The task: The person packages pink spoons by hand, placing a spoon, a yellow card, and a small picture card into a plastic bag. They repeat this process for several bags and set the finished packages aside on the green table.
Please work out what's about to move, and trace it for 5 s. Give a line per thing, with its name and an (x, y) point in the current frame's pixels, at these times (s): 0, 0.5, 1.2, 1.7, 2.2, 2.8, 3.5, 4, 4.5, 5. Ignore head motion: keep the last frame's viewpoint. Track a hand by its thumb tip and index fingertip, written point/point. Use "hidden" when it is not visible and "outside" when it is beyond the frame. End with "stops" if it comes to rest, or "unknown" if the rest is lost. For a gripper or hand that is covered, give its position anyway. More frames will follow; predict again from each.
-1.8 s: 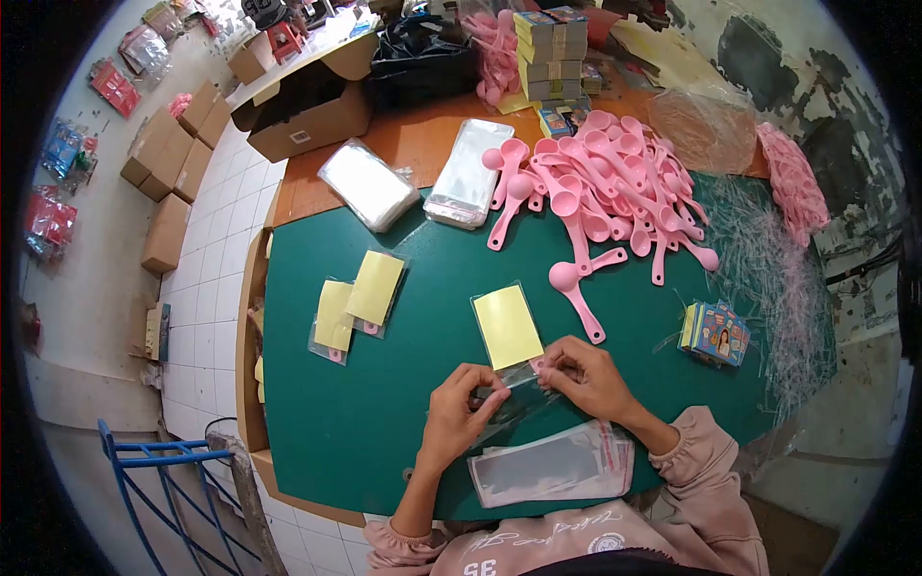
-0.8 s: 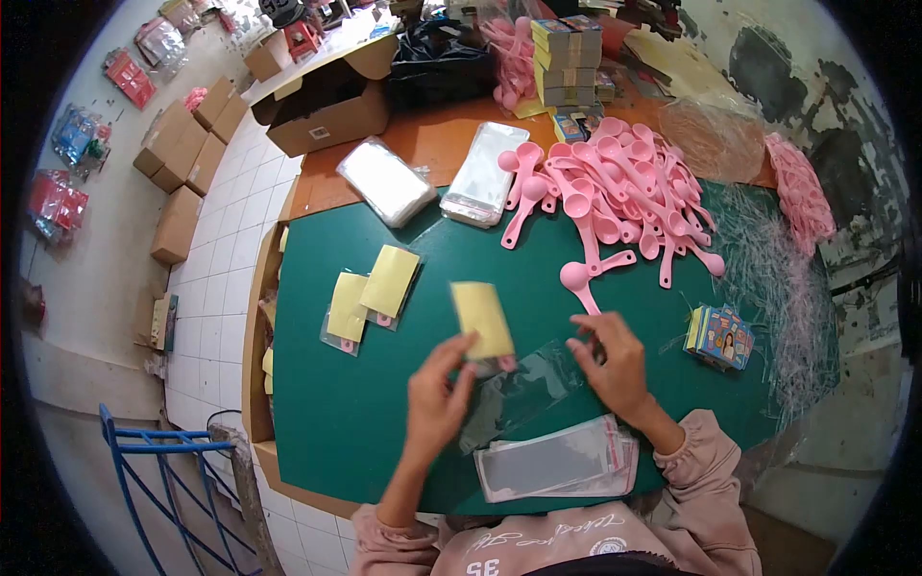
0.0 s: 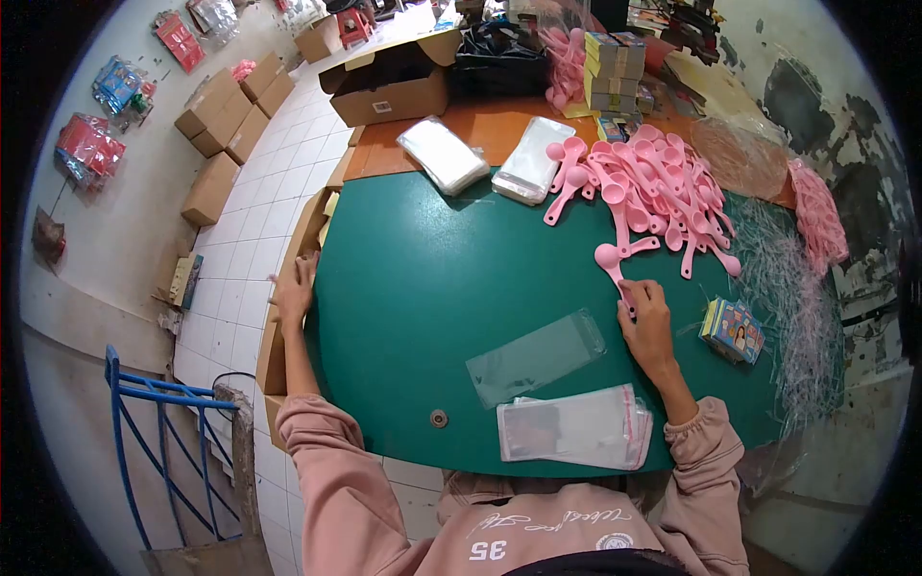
clear plastic bag: (534, 359) (553, 350) (557, 352) (548, 359) (558, 365) (546, 339) (567, 361) (558, 356) (559, 360) (563, 365)
pink plastic spoon: (615, 272) (606, 297) (614, 305) (612, 306) (587, 335) (526, 356) (542, 372) (535, 368) (533, 367) (542, 378)
picture card with yellow back: hidden hidden hidden hidden hidden (736, 318) (648, 318) (620, 334) (596, 353) (591, 352)
left hand: (307, 268)/(292, 268) (569, 343)/(566, 309) (571, 337)/(566, 342) (569, 328)/(568, 330) (577, 332)/(577, 332) (545, 308)/(570, 316) (584, 325)/(590, 343) (580, 320)/(583, 336) (587, 339)/(577, 351) (596, 342)/(589, 289)
right hand: (624, 302)/(624, 283) (646, 282)/(643, 279) (650, 280)/(649, 281) (655, 282)/(653, 281) (620, 302)/(619, 298) (722, 312)/(715, 292) (682, 316)/(687, 306) (649, 324)/(655, 315) (618, 341)/(629, 327) (587, 349)/(602, 335)

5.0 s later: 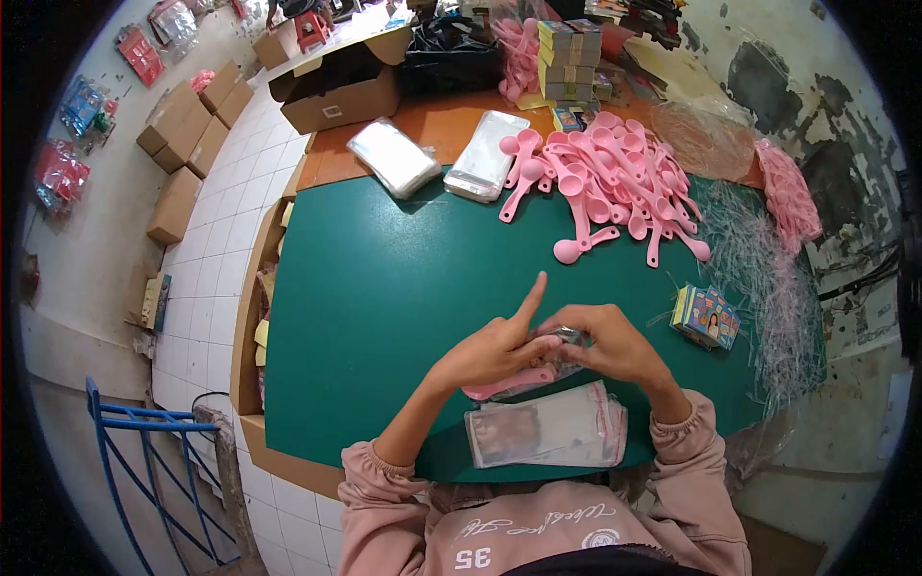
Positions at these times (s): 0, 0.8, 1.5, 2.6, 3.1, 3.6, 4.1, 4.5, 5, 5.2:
clear plastic bag: (526, 369) (514, 301) (510, 303) (521, 320) (510, 311) (515, 304) (513, 303) (511, 303) (474, 309) (315, 286)
pink plastic spoon: (506, 383) (521, 350) (532, 324) (535, 342) (523, 336) (538, 336) (537, 335) (535, 334) (485, 346) (333, 309)
picture card with yellow back: (555, 353) (508, 283) (507, 289) (517, 300) (506, 293) (513, 297) (512, 299) (510, 298) (474, 302) (312, 280)
left hand: (558, 344)/(548, 287) (498, 329)/(486, 298) (493, 346)/(488, 317) (521, 368)/(518, 328) (509, 356)/(513, 336) (508, 355)/(503, 346) (507, 348)/(500, 344) (502, 338)/(487, 327) (452, 341)/(457, 314) (303, 310)/(301, 292)
right hand: (550, 351)/(565, 335) (546, 350)/(538, 314) (522, 374)/(519, 364) (602, 320)/(572, 295) (541, 352)/(532, 329) (550, 341)/(553, 332) (549, 319)/(547, 324) (547, 318)/(546, 321) (559, 301)/(556, 284) (586, 250)/(582, 235)

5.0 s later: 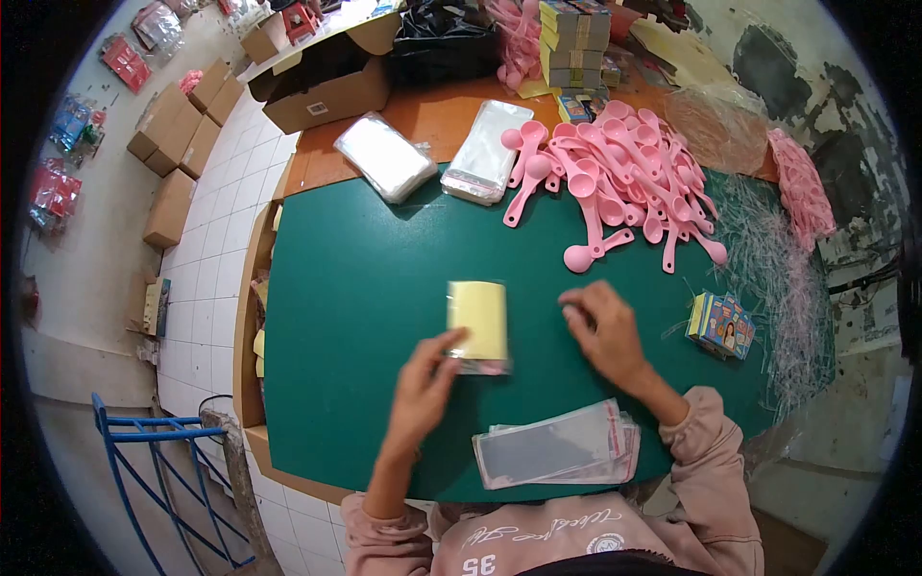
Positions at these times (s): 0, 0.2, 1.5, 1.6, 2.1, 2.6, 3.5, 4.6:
clear plastic bag: (478, 327) (308, 301) hidden hidden hidden hidden hidden hidden
pink plastic spoon: (491, 367) (329, 324) hidden hidden hidden hidden hidden hidden
picture card with yellow back: (478, 320) (305, 296) hidden hidden hidden hidden hidden hidden
pink plastic spoon: (596, 249) (592, 253) (599, 365) (594, 356) (572, 345) (516, 400) (492, 389) (517, 397)
clear plastic bag: hidden hidden (526, 384) (524, 378) (529, 380) (539, 388) (525, 361) (535, 388)
picture card with yellow back: (726, 325) (726, 325) (726, 325) (726, 325) (726, 325) (726, 325) (728, 319) (580, 367)
left hand: (455, 362)/(460, 333) (298, 329)/(294, 308) (539, 363)/(539, 362) (532, 356)/(532, 354) (542, 353)/(552, 345) (549, 357)/(560, 368) (522, 340)/(536, 344) (560, 358)/(565, 362)
right hand: (570, 317)/(567, 298) (599, 258)/(594, 242) (617, 327)/(617, 316) (618, 322)/(621, 312) (612, 327)/(621, 314) (608, 405)/(571, 367) (763, 298)/(766, 291) (589, 350)/(592, 334)

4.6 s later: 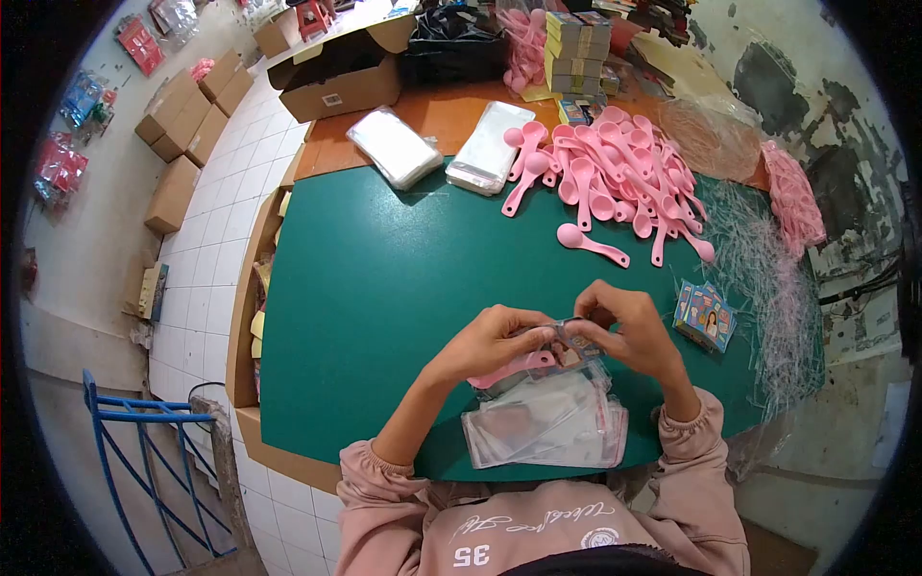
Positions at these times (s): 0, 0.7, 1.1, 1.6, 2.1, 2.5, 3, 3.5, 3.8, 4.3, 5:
pink plastic spoon: (510, 369) (523, 375) (536, 364) (530, 335) (525, 343) (525, 347) (524, 352) (524, 357) (520, 358) (528, 334) (541, 335)
clear plastic bag: (527, 360) (532, 366) (545, 357) (506, 314) (506, 319) (511, 325) (507, 326) (505, 329) (504, 328) (510, 304) (516, 302)
picture card with yellow back: (571, 347) (557, 350) (542, 344) (505, 295) (505, 302) (508, 313) (507, 310) (504, 314) (505, 313) (509, 294) (514, 298)
left hand: (552, 332)/(557, 339) (540, 353)/(542, 308) (502, 374)/(513, 334) (490, 369)/(472, 328) (491, 369)/(482, 331) (511, 368)/(512, 343) (496, 379)/(497, 351) (492, 380)/(474, 332) (490, 376)/(497, 358) (494, 345)/(508, 337) (505, 348)/(497, 349)
right hand: (579, 323)/(582, 308) (567, 345)/(562, 330) (568, 337)/(570, 333) (535, 388)/(526, 365) (509, 396)/(510, 381) (542, 406)/(545, 393) (528, 406)/(527, 386) (503, 409)/(504, 391) (579, 396)/(581, 380) (538, 370)/(540, 330) (541, 333)/(546, 332)

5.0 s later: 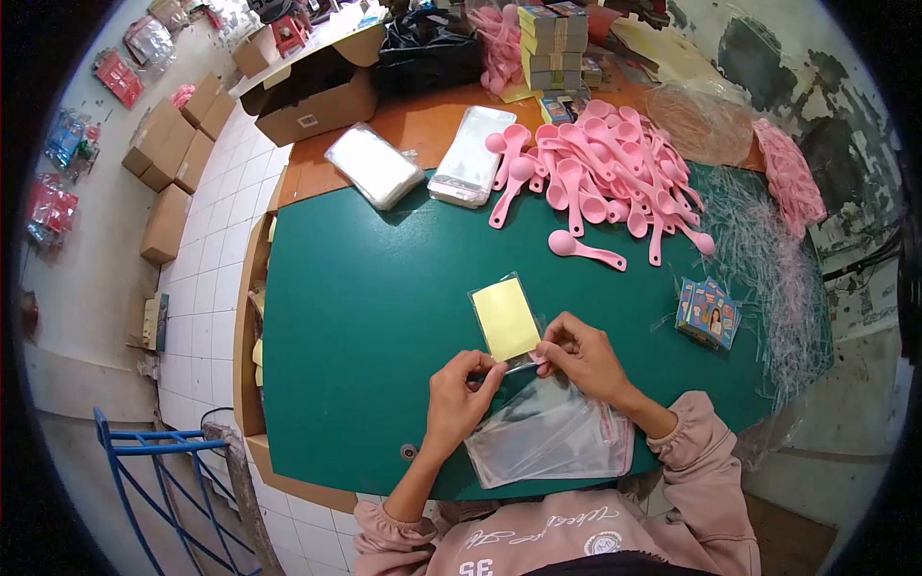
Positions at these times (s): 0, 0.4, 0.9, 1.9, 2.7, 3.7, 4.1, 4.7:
pink plastic spoon: (536, 356) (535, 356) (535, 355) (534, 355) (405, 343) (246, 342) stops
clear plastic bag: (507, 324) (505, 325) (505, 323) (504, 323) (370, 330) (243, 344) stops
picture card with yellow back: (506, 318) (504, 319) (503, 317) (502, 317) (361, 323) hidden hidden hidden
pink plastic spoon: (583, 251) (583, 251) (583, 251) (583, 251) (583, 251) (587, 280) (585, 345) (553, 350)
clear plastic bag: hidden hidden hidden hidden hidden (534, 401) (516, 378) (521, 376)
left hand: (501, 367)/(494, 368) (497, 360)/(486, 357) (499, 367)/(493, 345) (500, 368)/(489, 330) (358, 356)/(354, 333) (542, 386)/(546, 366) (523, 364)/(515, 351) (531, 351)/(534, 332)
right hand: (537, 350)/(543, 348) (538, 345)/(550, 343) (539, 347)/(550, 345) (538, 345)/(530, 325) (568, 328)/(553, 314) (627, 267)/(623, 271) (598, 303)/(600, 300) (583, 310)/(589, 296)

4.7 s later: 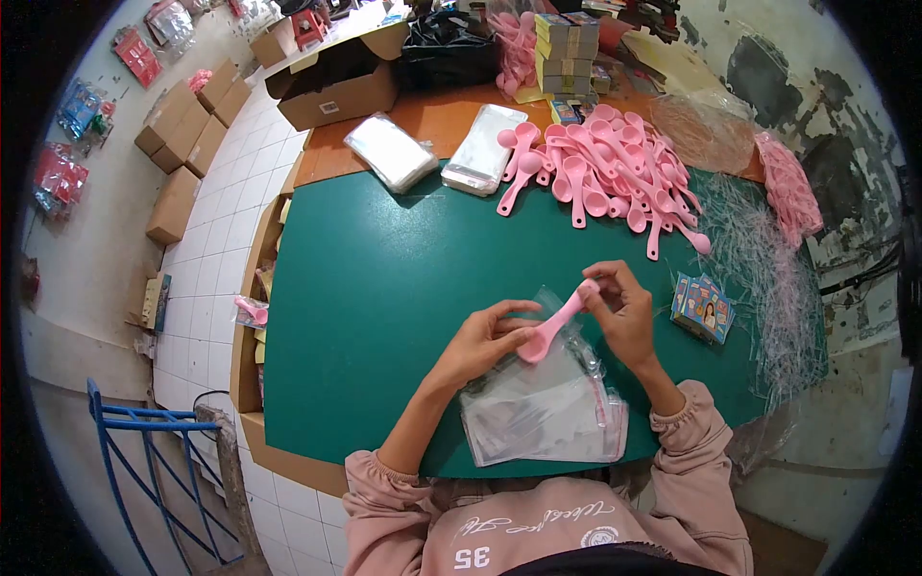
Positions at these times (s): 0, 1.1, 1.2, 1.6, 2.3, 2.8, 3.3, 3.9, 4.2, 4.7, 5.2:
pink plastic spoon: (553, 325) (490, 366) (496, 368) (489, 372) (518, 354) (529, 295) (491, 309) (487, 311) (485, 312) (483, 319) (482, 326)
clear plastic bag: (521, 353) (522, 339) (529, 341) (512, 356) (531, 341) (540, 293) (465, 292) (467, 299) (463, 299) (454, 304) (460, 308)
picture card with yellow back: (705, 307) (709, 285) (645, 286) (581, 315) (537, 327) (537, 285) (464, 276) (467, 286) (461, 277) (456, 292) (458, 292)
left hand: (532, 327)/(536, 312) (528, 311)/(544, 324) (538, 313)/(553, 329) (534, 321)/(544, 340) (507, 348)/(510, 301) (485, 310)/(467, 267) (458, 341)/(436, 310) (463, 343)/(434, 301) (456, 336)/(434, 300) (443, 341)/(420, 313) (450, 343)/(433, 302)
right hand: (582, 289)/(588, 277) (736, 287)/(743, 283) (681, 275)/(687, 270) (609, 293)/(613, 282) (561, 319)/(558, 303) (552, 285)/(562, 274) (502, 367)/(497, 345) (476, 372)/(479, 357) (521, 356)/(523, 342) (469, 381)/(465, 358) (508, 379)/(507, 364)

